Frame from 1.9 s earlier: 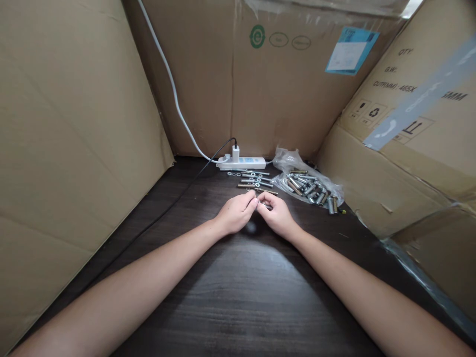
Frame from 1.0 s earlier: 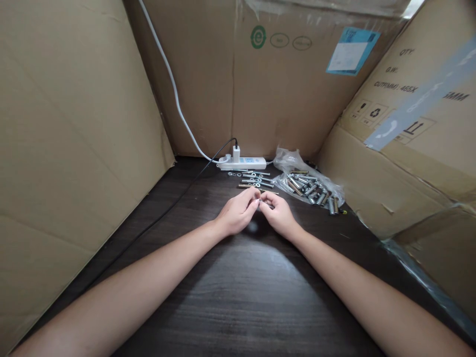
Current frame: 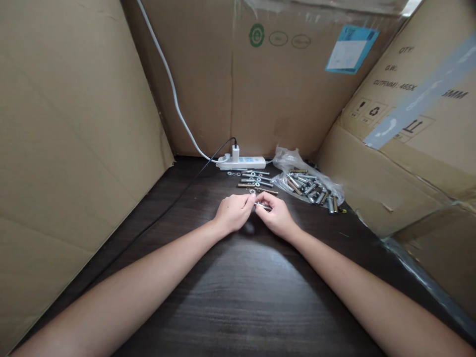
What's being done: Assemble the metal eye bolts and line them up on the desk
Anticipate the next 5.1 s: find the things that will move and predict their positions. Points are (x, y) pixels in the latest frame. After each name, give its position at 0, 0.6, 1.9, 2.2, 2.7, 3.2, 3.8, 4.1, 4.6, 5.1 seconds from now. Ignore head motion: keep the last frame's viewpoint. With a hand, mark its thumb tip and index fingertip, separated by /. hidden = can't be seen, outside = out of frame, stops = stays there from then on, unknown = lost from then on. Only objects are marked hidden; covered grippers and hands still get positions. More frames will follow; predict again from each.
left hand: (254, 197)/(251, 208) (258, 201)/(257, 207) (257, 199)/(244, 213) (251, 191)/(249, 202) (253, 191)/(251, 203) (253, 194)/(250, 204) (258, 197)/(256, 200) (254, 200)/(252, 199) (250, 199)/(249, 202) (248, 207)/(250, 201)
right hand: (257, 207)/(256, 208) (257, 204)/(257, 208) (257, 209)/(255, 209) (258, 203)/(257, 199) (256, 204)/(249, 194) (256, 204)/(251, 192) (254, 206)/(252, 194) (253, 206)/(252, 195) (258, 203)/(255, 198) (258, 202)/(256, 200)

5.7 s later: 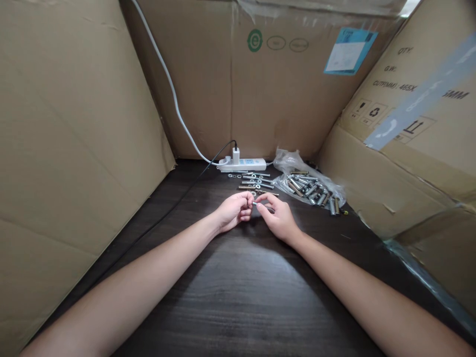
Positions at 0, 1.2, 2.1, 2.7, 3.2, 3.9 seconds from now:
left hand: (250, 209)/(249, 204) (254, 204)/(252, 203) (258, 207)/(257, 205) (262, 210)/(266, 209) (265, 213)/(265, 212) (254, 198)/(249, 209)
right hand: (258, 206)/(257, 206) (262, 211)/(259, 207) (259, 212)/(256, 206) (257, 216)/(258, 201) (262, 218)/(257, 202) (263, 210)/(261, 205)

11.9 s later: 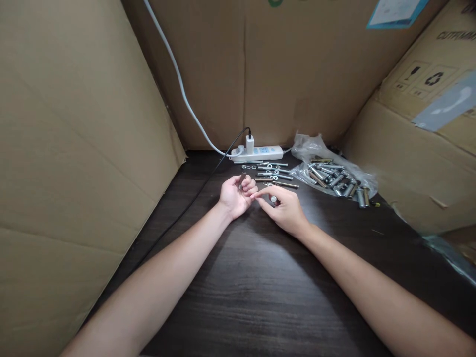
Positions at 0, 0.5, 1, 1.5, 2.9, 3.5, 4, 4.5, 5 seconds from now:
silver metal bolt: (274, 199) (350, 155) (349, 149) (272, 197) (279, 186) (281, 185) (280, 186) (283, 187) (283, 187)
small dark metal fastener: (241, 182) (245, 180) (258, 183) (264, 182) hidden hidden hidden hidden hidden
left hand: (245, 177)/(240, 186) (247, 176)/(246, 185) (262, 177)/(258, 189) (267, 189)/(264, 189) (268, 192)/(272, 193) (268, 193)/(280, 190) (265, 191)/(270, 196) (264, 191)/(273, 194) (266, 192)/(274, 196)
right hand: (260, 201)/(255, 199) (323, 155)/(322, 156) (331, 142)/(324, 155) (292, 179)/(295, 187) (290, 186)/(284, 184) (289, 187)/(283, 186) (293, 184)/(287, 186) (326, 171)/(322, 171) (318, 173)/(319, 173)

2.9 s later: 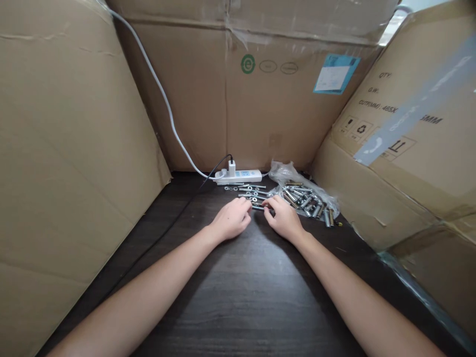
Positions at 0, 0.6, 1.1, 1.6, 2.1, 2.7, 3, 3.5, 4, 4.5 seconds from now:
silver metal bolt: hidden hidden hidden hidden hidden (291, 196) (290, 197) (291, 194) (291, 196) (259, 218)
right hand: (268, 208)/(263, 207) (267, 209)/(261, 208) (270, 207)/(265, 208) (298, 196)/(295, 195) (292, 197)/(294, 196) (292, 199)/(293, 199) (291, 201)/(295, 200) (293, 197)/(293, 194) (286, 193)/(285, 193) (267, 218)/(269, 216)

